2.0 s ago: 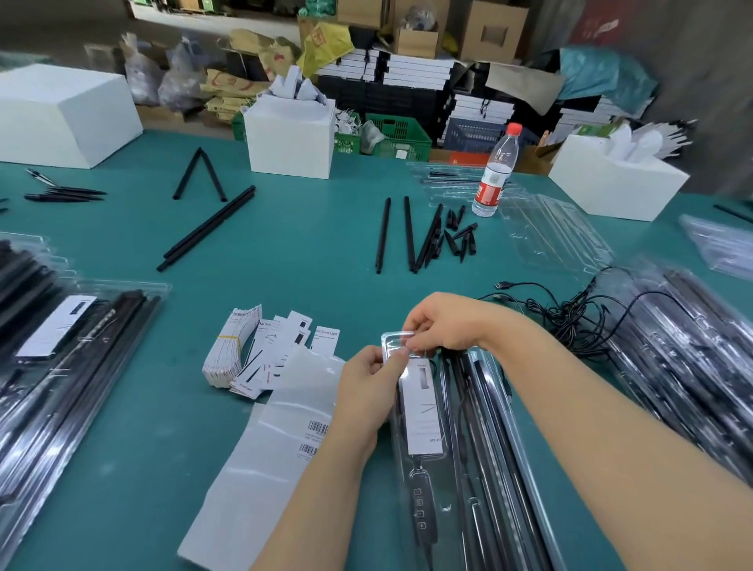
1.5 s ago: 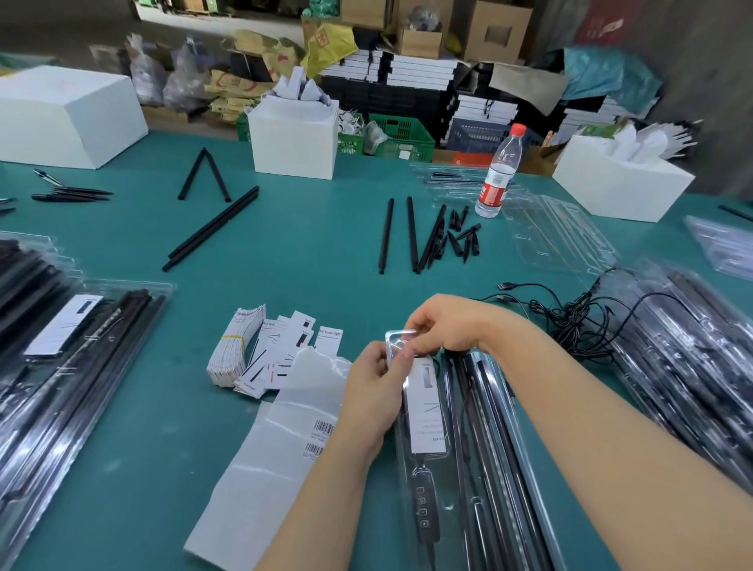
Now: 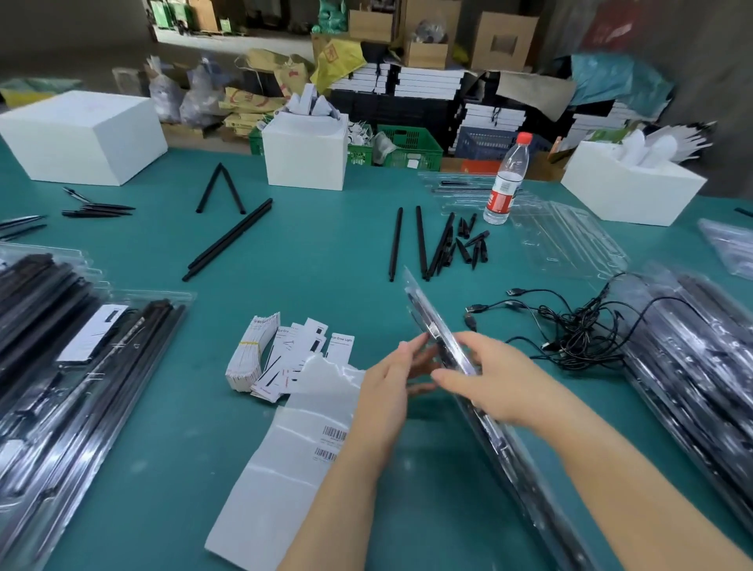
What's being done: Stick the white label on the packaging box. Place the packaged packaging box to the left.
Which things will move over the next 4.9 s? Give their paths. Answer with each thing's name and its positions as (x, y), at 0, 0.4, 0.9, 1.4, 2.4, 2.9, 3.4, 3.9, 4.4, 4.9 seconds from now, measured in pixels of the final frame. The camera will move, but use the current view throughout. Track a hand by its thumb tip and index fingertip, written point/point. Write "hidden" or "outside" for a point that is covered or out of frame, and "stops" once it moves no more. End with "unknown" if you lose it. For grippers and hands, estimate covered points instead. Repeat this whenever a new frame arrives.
clear plastic package of black rods: (488, 418) (455, 391) (439, 401) (444, 397) (461, 424) (444, 420) (429, 359) (426, 361) (423, 364) (421, 373)
left hand: (409, 345)/(432, 336) (436, 371)/(420, 347) (416, 370)/(409, 336) (439, 392)/(433, 365) (457, 415)/(471, 391) (441, 402)/(452, 378) (467, 416)/(466, 381) (468, 433)/(469, 433) (470, 438)/(467, 440) (291, 420)/(271, 370)
right hand: (427, 367)/(431, 348) (479, 334)/(467, 332) (468, 399)/(476, 376) (489, 401)/(467, 413) (490, 386)/(457, 389) (481, 394)/(455, 375) (494, 408)/(463, 389) (480, 434)/(464, 395) (477, 441)/(463, 419) (468, 425)/(474, 425)

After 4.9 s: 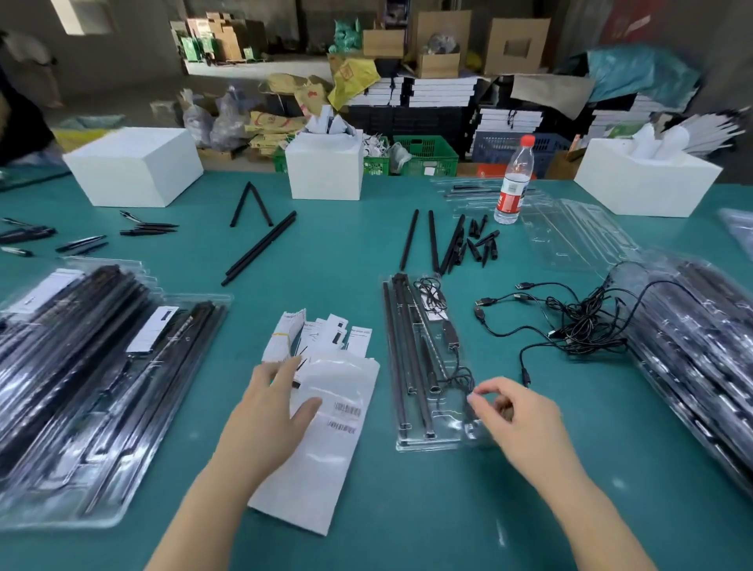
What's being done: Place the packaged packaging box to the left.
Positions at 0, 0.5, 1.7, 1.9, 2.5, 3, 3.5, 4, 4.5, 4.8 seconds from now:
white label backing sheet: (318, 438) (317, 415) (312, 430) (311, 430) (309, 425) (315, 434) (299, 422) stops
small white barcode label: (341, 427) (333, 407) (322, 421) (323, 423) (324, 400) (324, 380) (393, 379) (455, 379) (463, 388) (468, 388)
left hand: (316, 395)/(298, 355) (287, 391)/(287, 365) (340, 415)/(345, 414) (337, 419)/(345, 409) (314, 390)/(321, 400) (309, 364)/(322, 354) (413, 376)/(422, 368) (455, 363)/(455, 371) (467, 382)/(461, 381) (471, 384)/(467, 382)
right hand: (470, 398)/(475, 398) (342, 418)/(360, 372) (338, 437)/(343, 392) (337, 439)/(344, 390) (337, 442)/(339, 397) (330, 430)/(342, 389) (402, 403)/(400, 388) (460, 381)/(456, 373) (466, 418)/(469, 373) (467, 414)/(469, 376)

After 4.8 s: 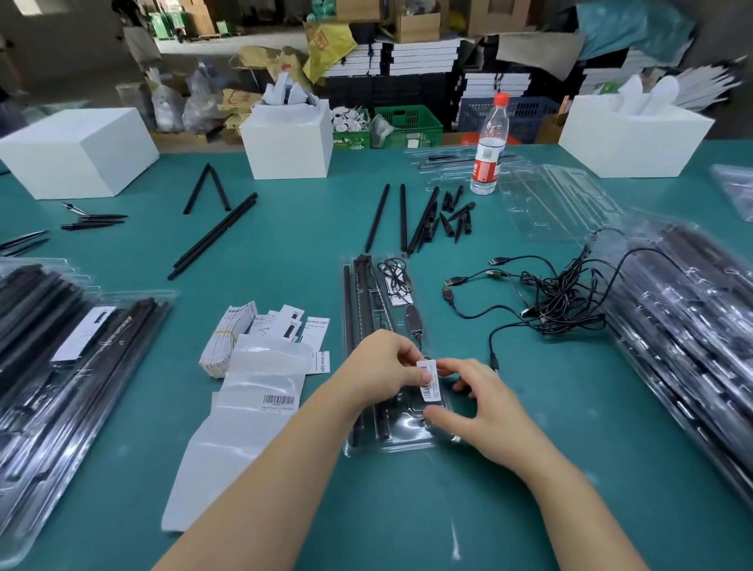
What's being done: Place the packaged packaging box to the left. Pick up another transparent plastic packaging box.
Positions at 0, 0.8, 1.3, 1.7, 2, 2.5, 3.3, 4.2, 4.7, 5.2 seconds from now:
clear plastic package of black rods: (393, 345) (393, 345) (393, 345) (393, 345) (393, 345) (395, 349) (402, 307) (21, 400) (28, 405) (39, 409)
left hand: (432, 376)/(426, 374) (432, 382)/(424, 361) (439, 360)/(415, 345) (435, 391)/(417, 339) (428, 401)/(419, 345) (356, 342)/(343, 362) (397, 346)/(424, 293) (65, 423)/(55, 358) (92, 403)/(57, 379) (323, 345)/(321, 312)
right hand: (426, 410)/(429, 367) (432, 399)/(443, 376) (434, 400)/(441, 378) (449, 393)/(430, 378) (447, 392)/(424, 373) (445, 390)/(427, 377) (467, 350)/(441, 351) (434, 392)/(433, 381) (434, 392)/(431, 379) (502, 343)/(495, 329)

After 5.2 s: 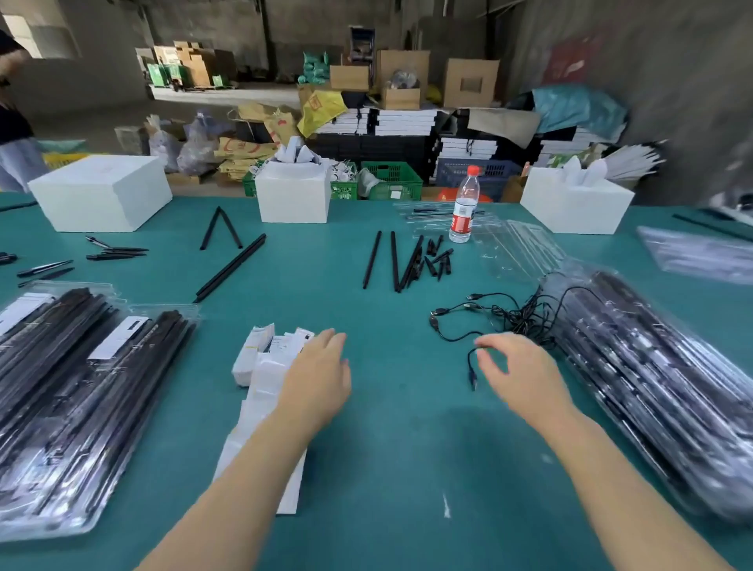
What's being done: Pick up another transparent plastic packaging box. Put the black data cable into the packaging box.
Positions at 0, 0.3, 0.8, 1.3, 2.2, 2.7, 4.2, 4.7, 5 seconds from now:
clear plastic package of black rods: (653, 377) (653, 377) (641, 372) (539, 267) (445, 360) (461, 421) (466, 417) stops
black data cable: hidden hidden hidden (438, 255) (368, 383) (322, 410) (361, 375) stops
left hand: (342, 355)/(340, 329) (394, 395)/(382, 389) (380, 383)/(384, 389) (378, 388)/(384, 387) (300, 356)/(324, 353) (277, 347)/(296, 348) (337, 380)/(334, 360) (342, 362)/(357, 359) (366, 380)/(377, 355)
right hand: (480, 352)/(474, 343) (621, 318)/(675, 293) (619, 324)/(618, 288) (519, 254)/(507, 215) (445, 384)/(433, 343) (392, 424)/(405, 384) (361, 360)/(355, 360) (358, 361)/(356, 353) (364, 364)/(363, 355)

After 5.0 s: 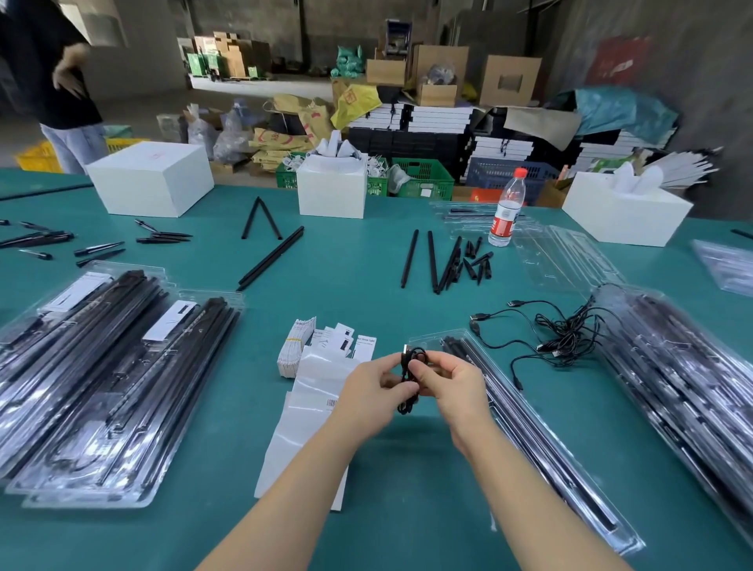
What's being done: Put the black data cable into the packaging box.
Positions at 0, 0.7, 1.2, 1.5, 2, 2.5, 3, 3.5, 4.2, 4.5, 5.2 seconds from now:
clear plastic package of black rods: (518, 431) (518, 431) (518, 431) (516, 432) (513, 430) (509, 447) (511, 450) (513, 448) (512, 446) stops
black data cable: (409, 377) (407, 364) (387, 343) (407, 352) (415, 386) (409, 375) (415, 371) (414, 375) stops
left hand: (414, 383)/(426, 358) (410, 380)/(414, 383) (383, 355)/(386, 366) (400, 363)/(388, 361) (388, 386)/(393, 379) (416, 375)/(417, 391) (414, 404)/(427, 410) (413, 389)/(411, 414) (421, 391)/(391, 358) (419, 389)/(409, 378) (419, 381)/(405, 369)
right hand: (411, 366)/(409, 357) (408, 363)/(412, 352) (406, 389)/(395, 368) (421, 390)/(436, 352) (426, 385)/(437, 357) (429, 388)/(435, 363) (431, 387)/(436, 365) (433, 388)/(436, 364) (424, 397)/(433, 367) stops

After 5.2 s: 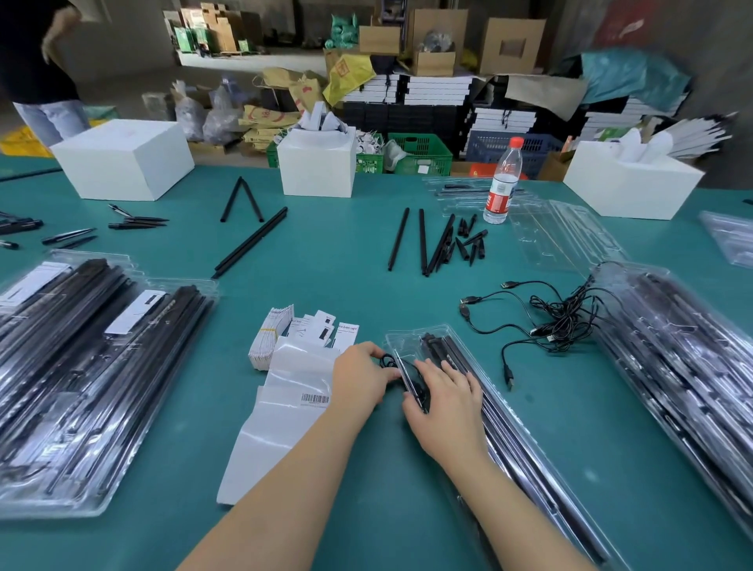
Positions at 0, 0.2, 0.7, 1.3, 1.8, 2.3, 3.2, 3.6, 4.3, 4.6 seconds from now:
black data cable: (394, 369) (403, 372) (407, 375) (408, 380) stops
white printed paper card: (345, 336) (345, 336) (345, 336) (345, 336) (345, 336) (345, 336) (345, 336) (343, 333) (382, 362) (393, 387)
left hand: (401, 371)/(387, 358) (401, 369)/(393, 351) (401, 371)/(399, 362) (381, 385)/(388, 367) (379, 387)/(392, 380) (387, 407)/(404, 392) (339, 375)/(337, 353) (336, 359)/(345, 343) (364, 336)/(365, 339) (379, 377)/(380, 359)
right hand: (408, 389)/(416, 358) (407, 390)/(416, 358) (404, 394)/(418, 377) (408, 414)/(413, 369) (412, 411)/(416, 371) (416, 406)/(418, 368) (415, 408)/(415, 370) (414, 407)/(415, 370) (415, 407)/(417, 370) (418, 403)/(419, 366)

